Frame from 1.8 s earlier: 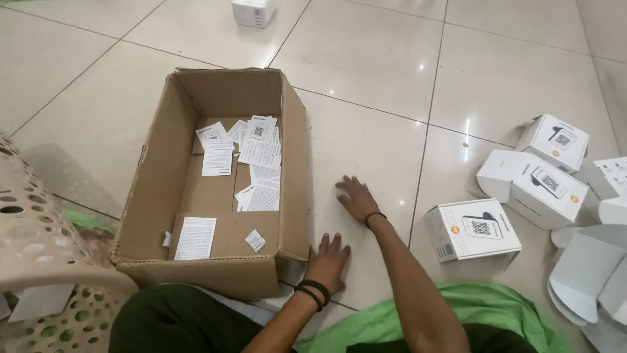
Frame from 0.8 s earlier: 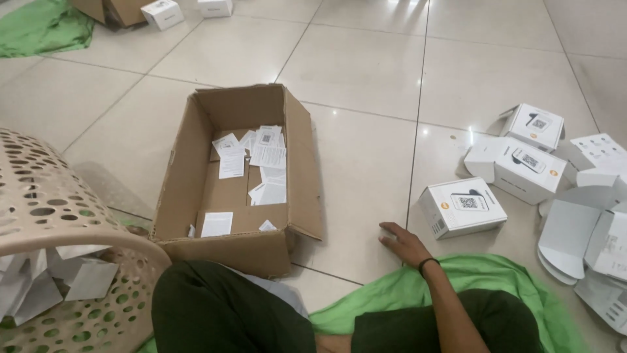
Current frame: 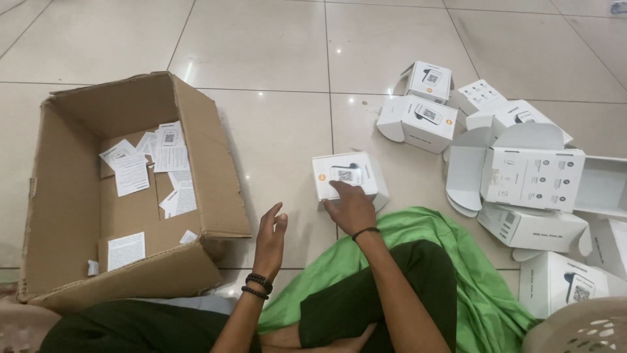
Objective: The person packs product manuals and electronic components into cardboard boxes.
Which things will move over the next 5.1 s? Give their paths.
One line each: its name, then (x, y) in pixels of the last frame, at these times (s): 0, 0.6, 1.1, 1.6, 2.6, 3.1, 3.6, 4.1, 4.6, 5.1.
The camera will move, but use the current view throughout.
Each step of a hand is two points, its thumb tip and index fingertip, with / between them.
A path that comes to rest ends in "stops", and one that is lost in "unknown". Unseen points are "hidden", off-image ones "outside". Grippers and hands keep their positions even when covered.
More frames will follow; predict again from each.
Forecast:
white product box with QR picture: (348, 180) (288, 215) (290, 217) (278, 197) stops
bunch of white manuals with round logo: hidden hidden hidden hidden hidden (197, 184) (159, 160) (150, 182) (153, 194) (154, 174)
left hand: (284, 214)/(281, 204) (285, 234)/(270, 228) (264, 222)/(252, 205) (253, 167)/(221, 139) (173, 184)/(163, 178) (189, 206)/(174, 194) (145, 170)/(135, 163) (120, 181)/(119, 174) (120, 182)/(134, 179) (115, 175)/(127, 172)
right hand: (328, 199)/(339, 179) (314, 203)/(318, 194) (341, 182)/(332, 201) (300, 220)/(301, 212) (160, 178)/(154, 177) (154, 184)/(153, 183) (170, 171)/(169, 156) (181, 173)/(188, 161) (183, 193)/(172, 192) (187, 180)/(180, 178)

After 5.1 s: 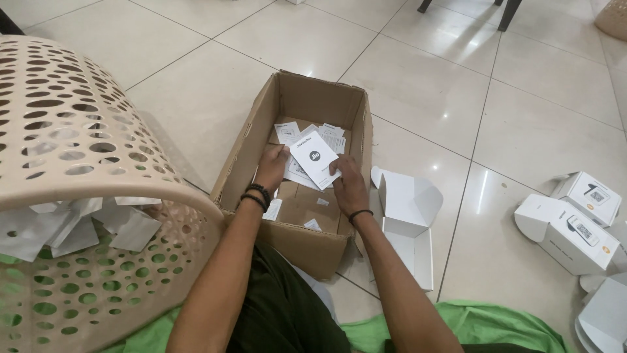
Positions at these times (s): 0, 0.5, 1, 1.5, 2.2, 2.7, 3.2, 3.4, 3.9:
bunch of white manuals with round logo: (315, 159) (316, 178) (345, 161) (342, 160) (341, 164) (350, 165) (401, 208) (414, 239) (390, 259)
small white sachet: (312, 226) (312, 226) (312, 226) (312, 226) (319, 187) (323, 160) (394, 215) (414, 240) hidden
left hand: (287, 146)/(291, 147) (303, 165)/(311, 160) (317, 180)/(316, 179) (326, 193)/(325, 190) (335, 191)/(331, 185) (320, 176)/(312, 171) (387, 219)/(376, 213) (404, 245)/(400, 239) (382, 251)/(389, 241)
right hand: (338, 176)/(336, 172) (328, 168)/(332, 155) (353, 157)/(358, 155) (350, 156)/(355, 156) (349, 158)/(354, 158) (358, 166)/(360, 161) (411, 212)/(402, 206) (417, 241)/(412, 234) (387, 256)/(400, 239)

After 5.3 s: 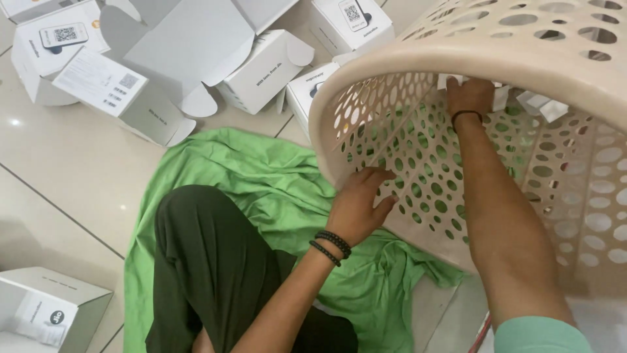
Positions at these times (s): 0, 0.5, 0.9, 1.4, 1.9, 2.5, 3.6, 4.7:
folded white cardboard insert: (475, 90) (461, 91) (447, 101) (218, 193) (58, 280) (83, 280) (83, 280) hidden
white cardboard cover insert with holes: hidden hidden hidden hidden hidden hidden outside (45, 310)
left hand: (394, 198)/(392, 176) (363, 209)/(360, 188) (349, 209)/(344, 190) (199, 225)/(159, 198) (21, 285)/(5, 273) outside outside outside
right hand: (449, 81)/(464, 79) (424, 94)/(461, 75) (430, 102)/(452, 90) (199, 253)/(196, 211) (130, 324)/(93, 314) outside outside (42, 306)/(36, 296)

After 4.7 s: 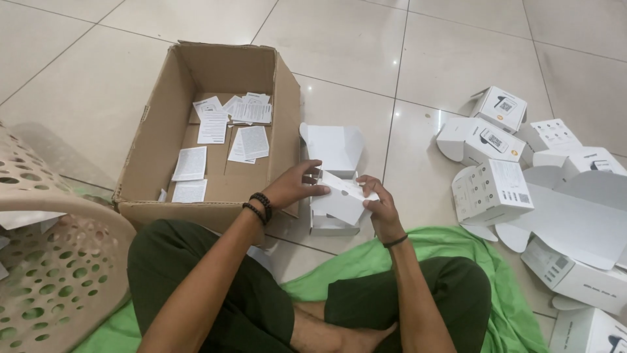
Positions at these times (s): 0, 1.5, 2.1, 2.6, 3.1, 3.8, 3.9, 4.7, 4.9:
left hand: (327, 193)/(317, 162) (322, 217)/(313, 176) (325, 215)/(314, 177) (342, 233)/(346, 197) (331, 222)/(339, 203) (312, 153)/(306, 156) (307, 151)/(311, 159) (294, 154)/(314, 156) (298, 153)/(316, 156)
right hand: (368, 204)/(367, 195) (349, 197)/(347, 192) (350, 202)/(357, 176) (358, 228)/(367, 196) (355, 236)/(359, 201) (379, 161)/(373, 164) (378, 149)/(368, 156) (411, 172)/(382, 161) (408, 172)/(384, 164)

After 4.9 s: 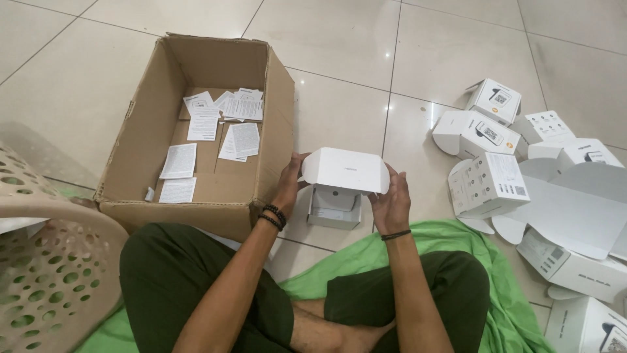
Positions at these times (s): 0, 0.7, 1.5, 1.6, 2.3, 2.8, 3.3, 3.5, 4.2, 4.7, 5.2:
white product box with QR picture: (340, 186) (344, 188) (353, 184) (354, 186) (352, 190) (352, 189) (378, 167) (377, 162) (254, 25) hidden hidden
white product box with printed icons: (488, 185) (488, 185) (488, 185) (488, 185) (488, 185) (488, 185) (488, 185) (488, 185) (488, 185) (488, 185) (509, 180)
left hand: (293, 154)/(311, 156) (327, 182)/(326, 170) (336, 174)/(328, 160) (335, 174)/(328, 161) (333, 172)/(328, 165) (335, 191)/(323, 173) (343, 217)/(337, 182) (340, 226)/(333, 183) (336, 237)/(331, 188) (342, 237)/(338, 188) (416, 225)/(412, 199)
right hand: (405, 173)/(380, 163) (363, 194)/(371, 175) (394, 185)/(390, 166) (392, 186)/(392, 165) (394, 181)/(390, 169) (370, 194)/(386, 176) (379, 185)/(405, 185) (381, 175)/(403, 178) (332, 140)/(331, 137) (344, 189)/(347, 171) (455, 185)/(458, 173)

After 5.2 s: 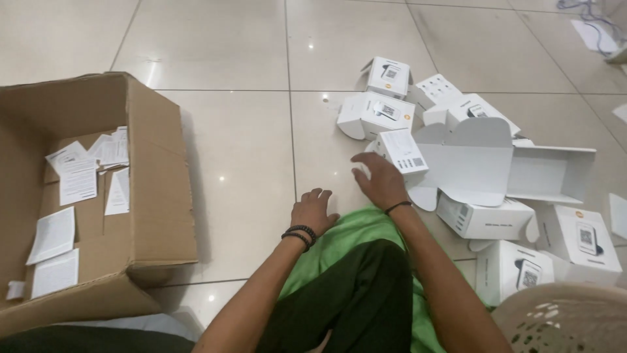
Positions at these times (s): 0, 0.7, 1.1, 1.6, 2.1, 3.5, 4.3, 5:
white product box with printed icons: (399, 157) (311, 179) (290, 176) (278, 188) (270, 184) (268, 208) stops
white folded manual with round logo: (52, 235) (52, 235) (52, 235) (52, 235) (52, 235) (60, 224) (70, 226) (60, 206)
left hand: (335, 219)/(327, 193) (275, 188)/(274, 184) (219, 197)/(223, 196) (226, 194)/(232, 195) (220, 150)/(215, 141) (110, 233)/(83, 232) (70, 189)/(81, 185) (92, 167)/(96, 163)
right hand: (355, 172)/(356, 160) (320, 207)/(320, 164) (303, 203)/(322, 172) (334, 200)/(331, 194) (304, 212)/(318, 189) (93, 230)/(93, 218) (94, 221)/(95, 196) (111, 209)/(96, 195)

